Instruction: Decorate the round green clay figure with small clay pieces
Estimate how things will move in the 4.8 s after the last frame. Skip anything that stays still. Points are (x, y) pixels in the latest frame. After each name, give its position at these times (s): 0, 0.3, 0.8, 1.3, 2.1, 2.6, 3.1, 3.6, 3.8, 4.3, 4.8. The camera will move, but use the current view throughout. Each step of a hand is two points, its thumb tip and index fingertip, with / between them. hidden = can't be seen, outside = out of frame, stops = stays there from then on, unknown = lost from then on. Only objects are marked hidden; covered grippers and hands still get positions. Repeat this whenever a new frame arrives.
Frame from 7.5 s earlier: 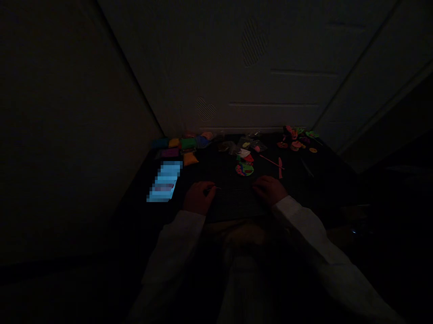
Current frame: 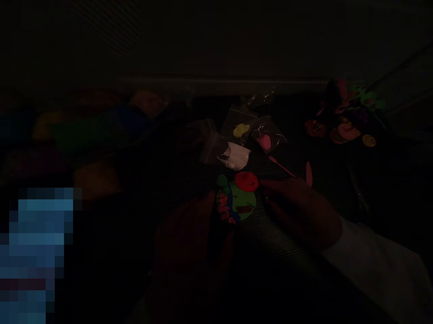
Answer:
pink plastic clay knife: (309, 176) (309, 176) (309, 176) (309, 176) (309, 176) (309, 176) (309, 176) (309, 176) (311, 188) (310, 183) (307, 183)
tiny pale clay piece: hidden (264, 198) hidden hidden hidden hidden (256, 236) stops
left hand: (225, 231)/(211, 198) (226, 229)/(214, 195) (226, 231)/(215, 196) (217, 252)/(227, 238) (199, 260)/(206, 244) (202, 260)/(208, 244) (221, 258)/(228, 245) (250, 248)/(256, 237) (252, 245)/(257, 238) (256, 245)/(257, 241) (257, 249)/(257, 245)
right hand: (273, 203)/(261, 185) (275, 204)/(266, 187) (271, 203)/(265, 196) (279, 239)/(270, 231) (267, 267)/(257, 249) (269, 269)/(257, 248) (308, 231)/(304, 214) (303, 189)/(304, 175) (312, 199)/(316, 189) (323, 207)/(321, 195) (321, 208)/(326, 207)

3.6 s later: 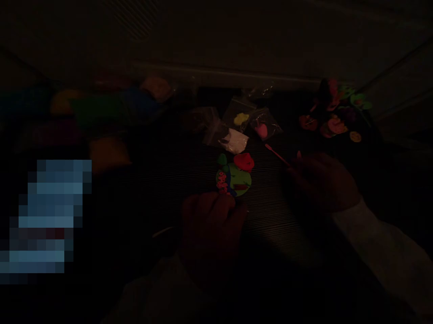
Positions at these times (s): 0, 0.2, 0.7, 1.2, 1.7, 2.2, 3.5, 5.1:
pink plastic clay knife: (299, 157) (299, 171) (300, 169) (297, 170) (301, 168) (306, 159) (255, 221) (314, 183)
left hand: (243, 217)/(248, 209) (244, 215)/(249, 210) (248, 215)/(249, 213) (248, 219)/(249, 217) (248, 219)/(249, 215) (244, 222)/(245, 218) (237, 223)/(238, 218) (240, 228)/(244, 222)
right hand: (292, 172)/(294, 161) (299, 180)/(303, 173) (309, 190)/(308, 181) (307, 191)/(312, 191) (307, 187)/(308, 187) (311, 176)/(318, 177) (277, 249)/(267, 229) (324, 212)/(323, 186)

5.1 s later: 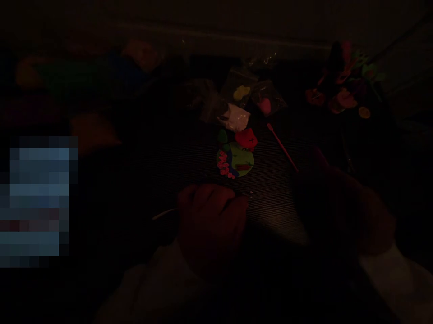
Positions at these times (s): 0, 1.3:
pink plastic clay knife: (321, 160) (314, 167)
left hand: (243, 207)/(247, 202) (227, 206)/(234, 202)
right hand: (329, 190)/(329, 163) (266, 201)/(259, 193)

